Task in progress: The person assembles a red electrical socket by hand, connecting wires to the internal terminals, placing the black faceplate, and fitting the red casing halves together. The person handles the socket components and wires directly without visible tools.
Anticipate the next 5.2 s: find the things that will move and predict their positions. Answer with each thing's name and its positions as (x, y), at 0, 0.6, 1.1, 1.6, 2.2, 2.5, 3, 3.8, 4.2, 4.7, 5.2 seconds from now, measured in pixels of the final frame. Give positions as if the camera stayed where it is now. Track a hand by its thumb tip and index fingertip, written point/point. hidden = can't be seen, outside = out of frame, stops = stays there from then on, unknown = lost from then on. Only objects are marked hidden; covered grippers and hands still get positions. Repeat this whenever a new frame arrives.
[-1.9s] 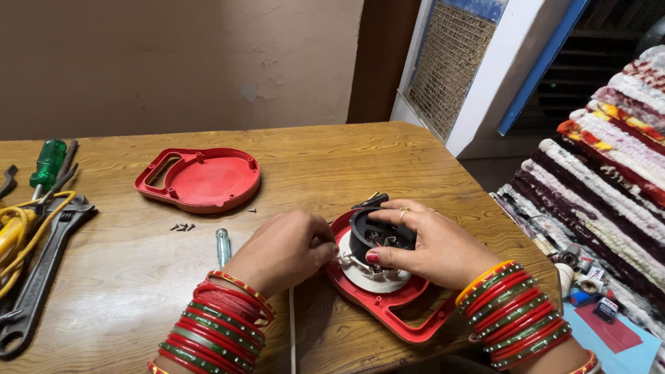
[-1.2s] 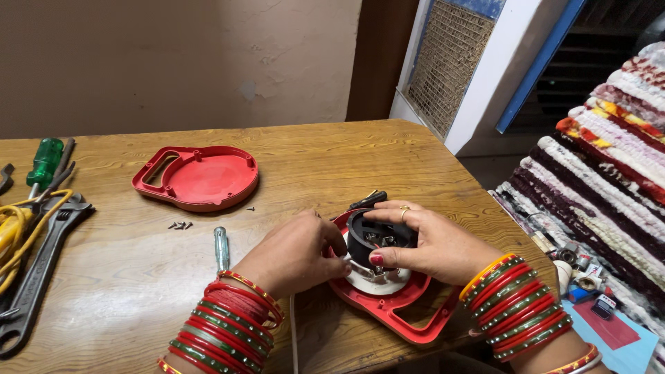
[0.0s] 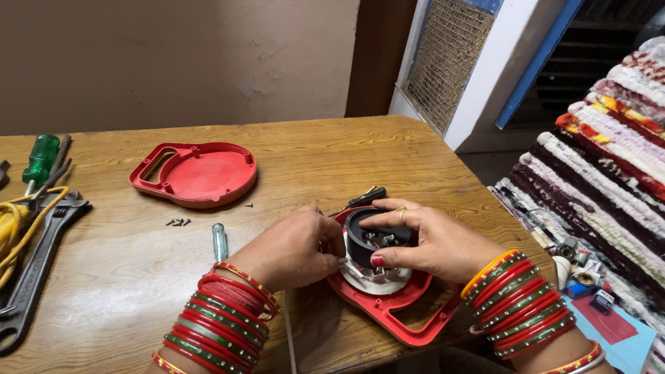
red casing half with handle: (393, 295) (392, 298) (389, 303) (389, 307) (382, 291) (381, 289) (379, 298) (388, 296) stops
white electrical cord: (287, 308) (289, 309) (291, 312) (288, 313) (291, 309) (291, 305) (293, 311) (298, 307) (298, 307) (300, 310) (305, 307)
left hand: (336, 264)/(341, 252) (329, 263)/(337, 254) (332, 261)/(337, 251) (334, 260)/(334, 249) (332, 254)/(328, 240) (330, 250)/(326, 239) (328, 248)/(330, 234) (336, 243)/(340, 231) (335, 241)/(342, 231) (336, 245)/(343, 229) (333, 240)/(343, 222)
right hand: (378, 263)/(362, 227) (379, 256)/(365, 233) (381, 289)/(366, 205) (384, 290)/(367, 212) (381, 275)/(367, 203) (380, 272)/(367, 206) (395, 266)/(368, 219) (397, 258)/(379, 222) (394, 265)/(374, 224) (375, 282)/(367, 219) (378, 281)/(366, 220)

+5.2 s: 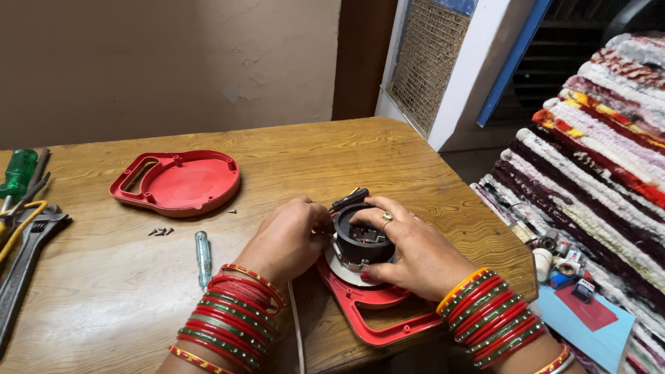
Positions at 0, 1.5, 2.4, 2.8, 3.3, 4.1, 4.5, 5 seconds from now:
white electrical cord: (293, 305) (306, 295) (311, 309) stops
left hand: (320, 240)/(329, 223) (323, 234)/(324, 220) (359, 264)/(355, 185) (363, 260)/(348, 188) (378, 259)/(352, 186) (369, 257)/(342, 198) (364, 257)/(345, 202) (363, 263)/(346, 202)
right hand: (363, 278)/(351, 219) (375, 275)/(350, 222) (368, 278)/(383, 198) (370, 278)/(376, 207) stops

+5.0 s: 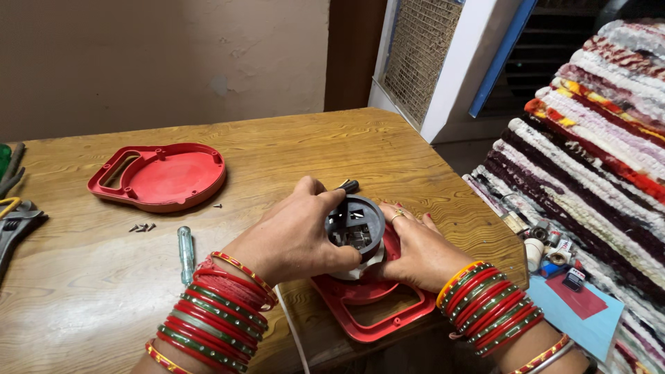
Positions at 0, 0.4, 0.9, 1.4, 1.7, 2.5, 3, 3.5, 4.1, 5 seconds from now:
black round socket faceplate: (355, 225) (353, 229) (356, 229) (357, 230) (355, 230) (359, 236) (360, 240) (363, 242) (359, 238) (369, 237)
white electrical cord: (287, 314) (287, 314) (287, 314) (287, 314) (287, 314) (287, 314) (287, 314) (287, 314) (287, 314) (264, 297)
left hand: (353, 262)/(336, 198) (354, 274)/(336, 197) (360, 266)/(334, 208) (360, 265)/(330, 221) (361, 265)/(330, 220) (341, 222)/(335, 212) (334, 211)/(334, 208) (334, 213)/(332, 212) (322, 203)/(321, 205) (322, 239)/(320, 232)
right hand: (364, 274)/(369, 202) (360, 276)/(372, 205) (366, 276)/(369, 207) (369, 276)/(370, 204) (366, 276)/(373, 207) (383, 215)/(373, 218) (387, 216)/(376, 215) (388, 218)/(380, 224) (385, 205)/(372, 194) (361, 263)/(360, 192)

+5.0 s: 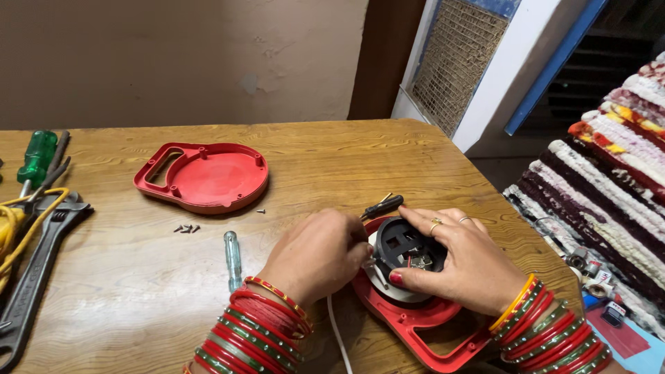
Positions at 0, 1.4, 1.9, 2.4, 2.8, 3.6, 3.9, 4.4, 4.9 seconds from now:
black round socket faceplate: (408, 252) (416, 255) (411, 255) (410, 255) (417, 233) (421, 237) (417, 238) (414, 249) (416, 253)
white electrical cord: (332, 317) (330, 322) (328, 322) (328, 320) (328, 319) (328, 331) stops
left hand: (363, 251)/(359, 244) (358, 270)/(364, 257) (363, 272)/(361, 260) (364, 272)/(359, 262) (367, 273)/(362, 262) (390, 239)/(390, 220) (388, 235)/(384, 223) stops
right hand: (400, 279)/(401, 206) (411, 282)/(397, 216) (411, 267)/(401, 216) (429, 284)/(398, 213) (419, 251)/(407, 206) (400, 230)/(425, 215) (407, 231)/(430, 219) (442, 236)/(435, 232) (442, 246)/(433, 232)

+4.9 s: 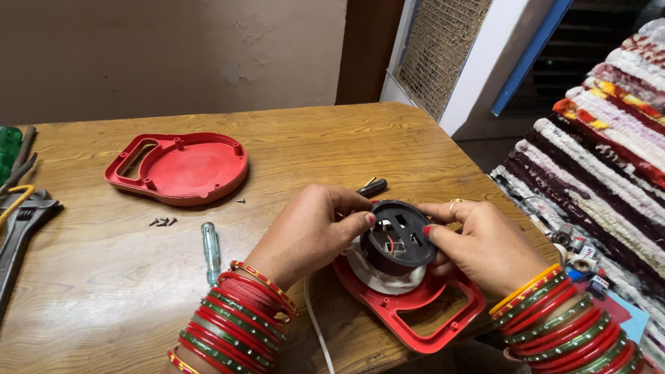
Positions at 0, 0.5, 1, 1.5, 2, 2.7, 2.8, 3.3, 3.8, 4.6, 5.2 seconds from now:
black round socket faceplate: (399, 237) (396, 240) (397, 241) (394, 241) (390, 241) (385, 242) (385, 241) (385, 240) stops
right hand: (425, 229)/(417, 215) (425, 228)/(416, 217) (423, 226)/(420, 223) (414, 225)/(413, 235) (410, 224)/(408, 238) (415, 237)/(402, 243) (409, 239)/(399, 245) (410, 235)/(393, 213) (398, 235)/(405, 191) (389, 246)/(389, 200) (389, 247)/(389, 201)

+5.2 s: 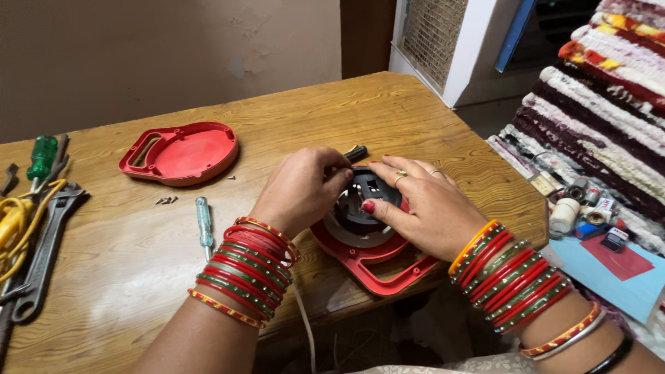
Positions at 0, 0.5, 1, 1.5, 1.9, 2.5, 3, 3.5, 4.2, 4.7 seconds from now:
white electrical cord: (297, 293) (297, 293) (297, 293) (297, 293) (297, 293) (288, 271) (291, 274) stops
left hand: (347, 174)/(345, 168) (340, 174)/(345, 167) (338, 179)/(345, 169) (343, 182)/(350, 171) (344, 183)/(351, 173) (313, 221)/(326, 202) (315, 219)/(323, 208) (309, 218)/(326, 205) (318, 217)/(325, 209) (318, 217)/(326, 208)
right hand: (372, 207)/(372, 165) (366, 217)/(375, 164) (370, 217)/(373, 165) (375, 220)/(370, 167) (377, 221)/(370, 169) (367, 231)/(374, 168) (361, 232)/(370, 170) (364, 233)/(370, 169) (373, 237)/(372, 167) (361, 235)/(365, 170)

